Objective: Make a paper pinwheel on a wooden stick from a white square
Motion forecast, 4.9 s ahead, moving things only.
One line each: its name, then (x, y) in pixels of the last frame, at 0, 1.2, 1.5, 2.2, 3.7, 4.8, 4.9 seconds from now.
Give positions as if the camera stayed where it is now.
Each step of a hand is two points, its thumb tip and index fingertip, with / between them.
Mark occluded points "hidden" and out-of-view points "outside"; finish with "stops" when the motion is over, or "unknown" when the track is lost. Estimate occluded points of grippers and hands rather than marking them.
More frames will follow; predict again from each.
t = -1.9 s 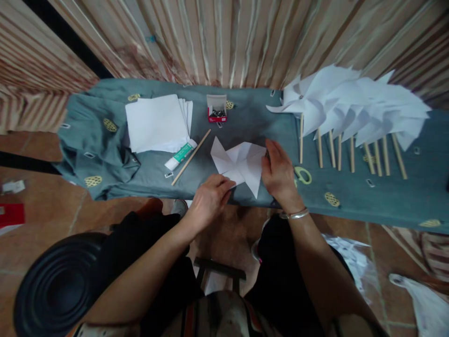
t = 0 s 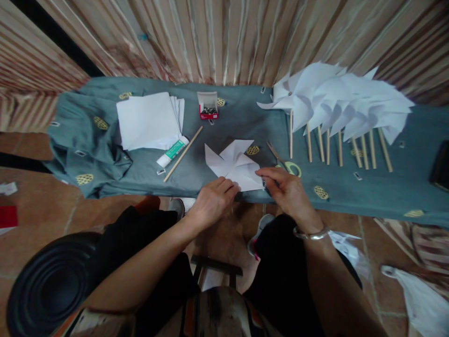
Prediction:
left hand: (234, 194)/(238, 191) (227, 197)/(236, 187) (228, 196)/(237, 188) (228, 195)/(235, 186) (227, 195)/(235, 187) (226, 191)/(234, 179) (226, 191)/(232, 178)
right hand: (267, 179)/(253, 175) (240, 182)/(238, 175) (241, 184)/(234, 177) (241, 185)/(231, 175) (238, 182)/(228, 173) (242, 185)/(234, 171) (241, 183)/(233, 172)

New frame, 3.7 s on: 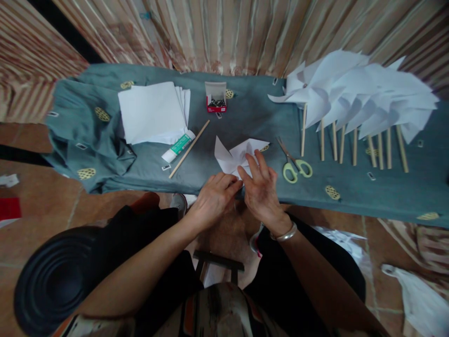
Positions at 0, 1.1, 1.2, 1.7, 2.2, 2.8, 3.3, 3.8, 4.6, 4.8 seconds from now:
white paper pinwheel: (239, 165) (241, 163) (240, 163) (247, 161) (233, 175) (243, 174) (240, 179) stops
left hand: (235, 193)/(243, 185) (234, 189)/(243, 177) (234, 189)/(241, 176) (217, 168)/(214, 159) (239, 179)/(236, 171) (247, 184)/(243, 169) (244, 187)/(242, 174) stops
right hand: (246, 180)/(236, 170) (250, 182)/(243, 169) (249, 181)/(241, 169) (261, 175)/(251, 166) (248, 192)/(237, 180) (257, 178)/(263, 149) (243, 188)/(244, 177) (239, 187)/(240, 177) (237, 186)/(238, 176) (238, 183)/(239, 176)

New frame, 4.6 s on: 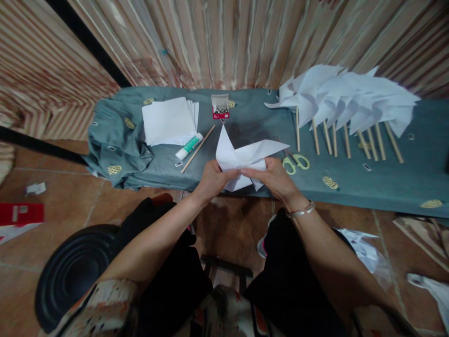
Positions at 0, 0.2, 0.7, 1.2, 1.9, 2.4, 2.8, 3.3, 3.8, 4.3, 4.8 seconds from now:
white paper pinwheel: (240, 168) (241, 167) (239, 167) (240, 167) (242, 168) (242, 168) (242, 167) (241, 165) (243, 165) (243, 162) (225, 142)
left hand: (244, 172)/(241, 166) (244, 172)/(242, 166) (241, 171)/(240, 166) (243, 173)/(242, 166) (243, 171)/(239, 164) (243, 170)/(239, 166) (243, 169)/(238, 163) (244, 167)/(237, 162) (246, 170)/(242, 162) (244, 166)/(238, 158) (225, 143)/(219, 139)
right hand: (239, 172)/(241, 166) (240, 170)/(242, 166) (239, 170)/(241, 168) (242, 167)/(242, 167) (246, 167)/(246, 170) (242, 171)/(242, 170) (243, 169)/(242, 168) (244, 167)/(243, 168) (246, 161)/(245, 165) (244, 162)/(245, 167) (263, 146)/(252, 154)

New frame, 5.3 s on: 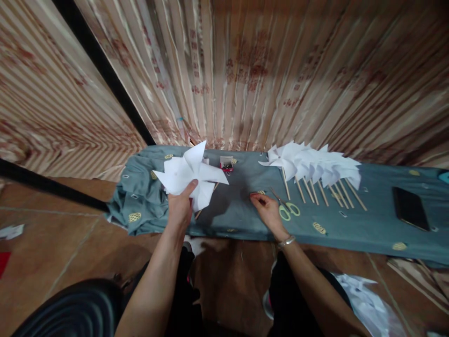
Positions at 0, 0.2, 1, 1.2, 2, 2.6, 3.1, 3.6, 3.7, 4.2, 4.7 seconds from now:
white paper pinwheel: (196, 178) (191, 177) (198, 179) (198, 179) (202, 178) (216, 182) (225, 182) (227, 185) (228, 185) (242, 192) (251, 193)
left hand: (197, 180)/(187, 173) (193, 180)/(184, 174) (196, 183)/(190, 178) (198, 183)/(191, 178) (202, 182)/(194, 177) (219, 185)/(209, 176) (227, 184)/(218, 176) (228, 186)/(223, 185) (230, 187)/(223, 185) (242, 193)/(236, 190) (255, 194)/(248, 191)
right hand: (250, 196)/(248, 198) (243, 184)/(240, 185) (227, 165)/(226, 167) (228, 165)/(225, 167) unknown

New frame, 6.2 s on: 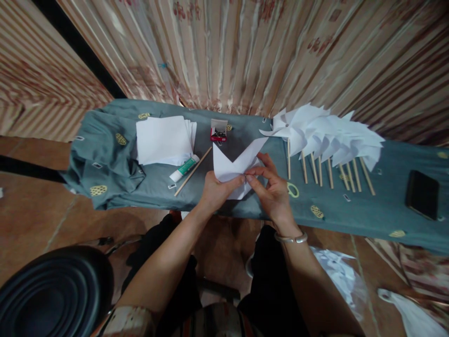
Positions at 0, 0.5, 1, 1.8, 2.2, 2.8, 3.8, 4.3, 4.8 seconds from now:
white paper pinwheel: (241, 174) (236, 177) (237, 180) (236, 179) (236, 178) (236, 179) (236, 181) (245, 175) (244, 188)
metal thumbtack: (245, 176) (239, 180) (239, 184) (237, 182) (238, 182) (237, 181) hidden hidden hidden
left hand: (245, 178)/(240, 171) (242, 179)/(236, 172) (242, 183)/(236, 174) (237, 182)/(235, 176) (238, 182)/(234, 177) (237, 182)/(235, 176) (238, 185)/(236, 180) (223, 173)/(228, 167) (204, 164)/(212, 156)
right hand: (247, 177)/(246, 177) (244, 179)/(252, 166) (241, 183)/(254, 156) (239, 182)/(249, 162) (240, 182)/(245, 172) (239, 182)/(241, 180) (238, 182)/(240, 181) (248, 179)/(249, 177) (249, 192)/(247, 186)

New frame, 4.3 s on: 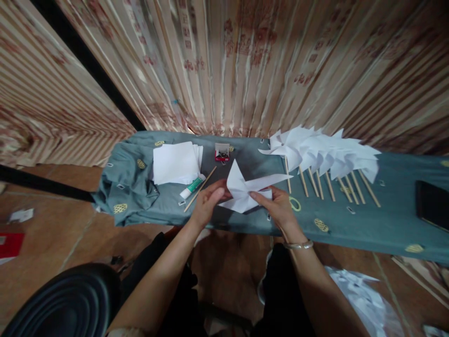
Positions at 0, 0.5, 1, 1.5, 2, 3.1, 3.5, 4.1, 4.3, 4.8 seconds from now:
white paper pinwheel: (247, 191) (246, 203) (255, 218) (261, 218) (250, 221) (240, 223) (242, 227) stops
wooden stick: (199, 189) (206, 184) (235, 199) (249, 212) (237, 218) (231, 223) stops
left hand: (227, 190)/(231, 184) (211, 182)/(218, 174) (243, 186)/(243, 183) (260, 201)/(256, 198) (251, 200)/(249, 198) (241, 219)/(243, 215) (242, 223)/(243, 217) stops
right hand: (249, 195)/(251, 192) (250, 206)/(249, 201) (261, 219)/(259, 215) (275, 217)/(268, 215) (263, 219)/(257, 214) (258, 220)/(246, 217) (257, 221)/(246, 217) (254, 223)/(245, 218) stops

